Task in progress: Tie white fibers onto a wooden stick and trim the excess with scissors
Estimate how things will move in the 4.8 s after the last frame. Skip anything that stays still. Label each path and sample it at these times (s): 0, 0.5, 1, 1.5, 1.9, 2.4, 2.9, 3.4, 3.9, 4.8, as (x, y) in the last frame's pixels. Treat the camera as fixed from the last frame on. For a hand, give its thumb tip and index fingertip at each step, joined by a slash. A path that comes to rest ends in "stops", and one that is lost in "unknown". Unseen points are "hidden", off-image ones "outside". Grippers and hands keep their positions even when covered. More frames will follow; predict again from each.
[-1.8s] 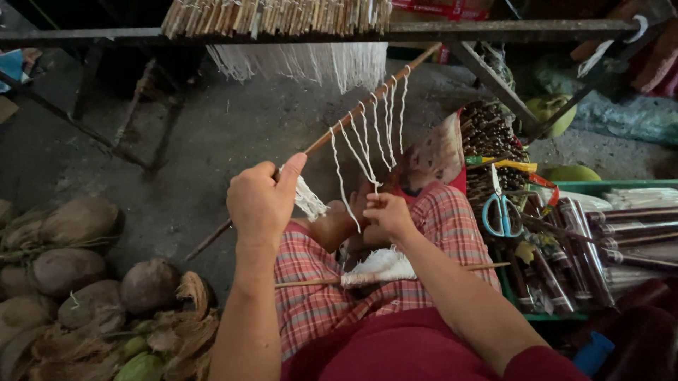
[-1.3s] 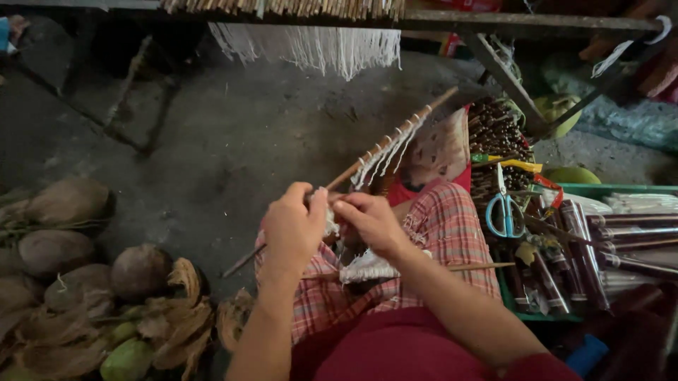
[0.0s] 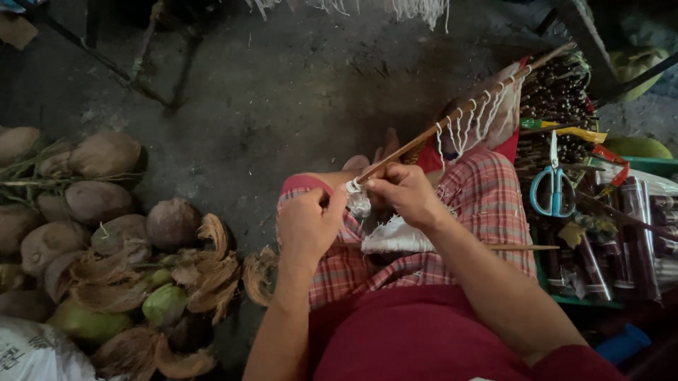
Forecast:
wooden stick with dangling white strings: (418, 141) (413, 139) (413, 140) (404, 134) (401, 137) (397, 130) (403, 131) (401, 135) (404, 136) (409, 138)
right hand: (362, 185)/(367, 188) (381, 167)/(383, 173) (371, 178)/(372, 178) (360, 189)/(357, 188) (362, 186)/(355, 189) (378, 177)/(372, 179) (345, 204)/(351, 198) (362, 184)/(357, 188) (378, 172)/(375, 181) (363, 190)/(365, 190)

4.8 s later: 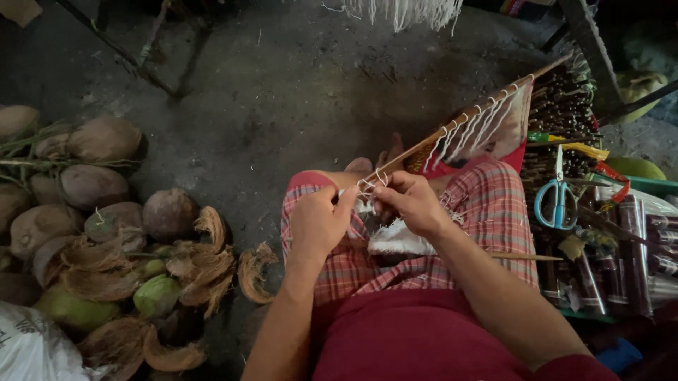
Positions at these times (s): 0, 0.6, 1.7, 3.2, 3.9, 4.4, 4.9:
wooden stick with dangling white strings: (424, 143) (425, 142) (421, 130) (431, 113) (436, 129) (435, 133) (440, 138)
left hand: (358, 191)/(337, 214) (361, 191)/(337, 215) (360, 176)/(332, 199) (362, 164)/(331, 193) (369, 174)/(342, 197) (371, 186)/(346, 193) (376, 183)/(348, 192)
right hand: (373, 192)/(375, 191) (397, 166)/(397, 170) (390, 173)/(389, 177) (365, 207)/(387, 208) (403, 162)/(397, 163) (409, 159)/(403, 165) (412, 158)/(411, 166)

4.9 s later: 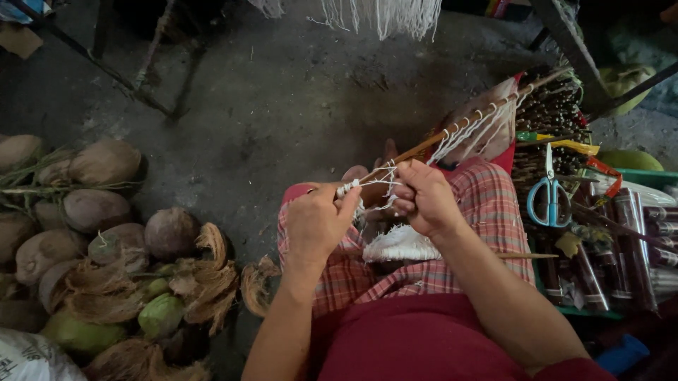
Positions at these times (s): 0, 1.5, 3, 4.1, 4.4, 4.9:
wooden stick with dangling white strings: (424, 145) (419, 140) (408, 126) (429, 145) (431, 142) (411, 130)
left hand: (364, 192)/(338, 202) (361, 188)/(330, 204) (346, 179)/(315, 200) (369, 188)/(335, 208) (361, 189)/(334, 211) (340, 183)/(310, 203)
right hand: (399, 165)/(398, 173) (371, 211)/(360, 188) (381, 168)/(382, 163) (413, 177)/(413, 188) (435, 161)/(433, 168) (430, 163)/(431, 176)

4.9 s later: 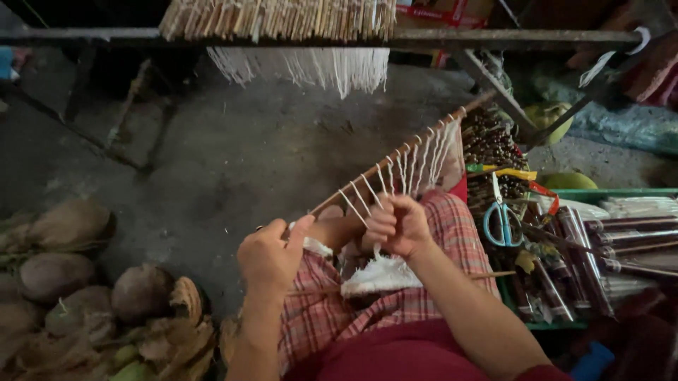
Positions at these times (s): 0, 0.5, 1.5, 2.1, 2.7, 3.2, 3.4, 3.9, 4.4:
wooden stick with dangling white strings: (371, 171) (348, 137) (382, 186) (386, 177) (385, 176) (382, 182) stops
left hand: (312, 223)/(286, 244) (292, 193)/(265, 225) (332, 229)/(314, 243) (320, 235)/(315, 235) (311, 230)/(313, 235) (319, 232)/(316, 239) (314, 231)/(313, 242) (314, 230)/(314, 244) (311, 230)/(309, 246)
right hand: (392, 199)/(394, 211) (376, 203)/(381, 211) (339, 215)/(343, 226) (346, 209)/(344, 213) (327, 244)/(329, 243) (316, 252)/(323, 245) (322, 248)/(328, 249) stops

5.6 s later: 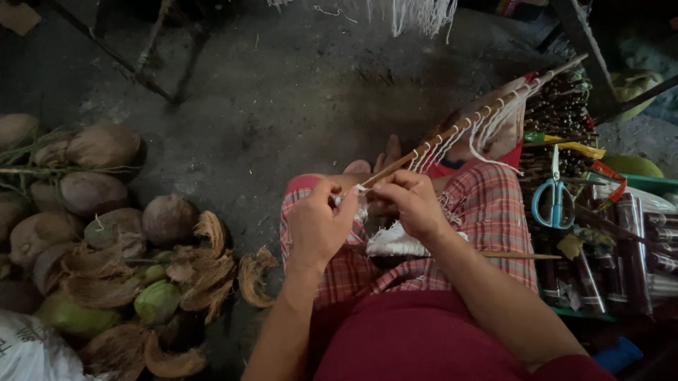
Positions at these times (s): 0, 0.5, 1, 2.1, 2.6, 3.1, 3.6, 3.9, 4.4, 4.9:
wooden stick with dangling white strings: (430, 144) (426, 138) (430, 138) (431, 138) (432, 135) (433, 138) (434, 147) (442, 137) stops
left hand: (357, 195)/(340, 195) (351, 196)/(341, 194) (349, 197)/(342, 193) (342, 196)/(345, 191) (345, 195)/(347, 191) (344, 194)/(349, 192) (348, 196)/(354, 193) (348, 195)/(355, 190) (360, 191)/(358, 189) (360, 190)/(333, 209)
right hand: (371, 189)/(376, 191) (355, 208)/(361, 205) (356, 198)/(363, 207) (361, 200)/(362, 200) (361, 199)/(362, 200) (361, 205)/(362, 194) (372, 186)/(383, 197) (376, 185)/(384, 190) (383, 189)/(388, 185) (370, 190)/(377, 181)

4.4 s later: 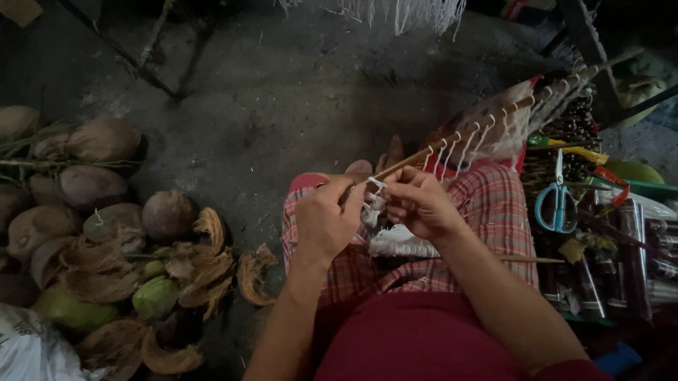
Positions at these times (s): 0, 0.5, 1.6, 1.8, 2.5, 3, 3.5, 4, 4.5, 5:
wooden stick with dangling white strings: (456, 137) (451, 135) (450, 129) (450, 134) (426, 111) (425, 100) (429, 133) (429, 113) (428, 109) (417, 101)
left hand: (364, 189)/(362, 187) (364, 189)/(337, 207) (351, 186)/(350, 173) (353, 186)/(351, 172) (333, 169)/(334, 163) (332, 162)/(333, 155) (352, 179)/(349, 173) (336, 174)/(337, 167) (333, 171)/(335, 164) (330, 167)/(328, 161)
right hand: (387, 188)/(392, 184) (374, 189)/(381, 180) (379, 205)/(386, 210) (389, 214)/(398, 217) (385, 230)/(390, 236) (408, 167)/(381, 214) (381, 212)/(386, 210) (391, 193)/(396, 181) (389, 213)/(391, 210) (398, 232)/(400, 221)

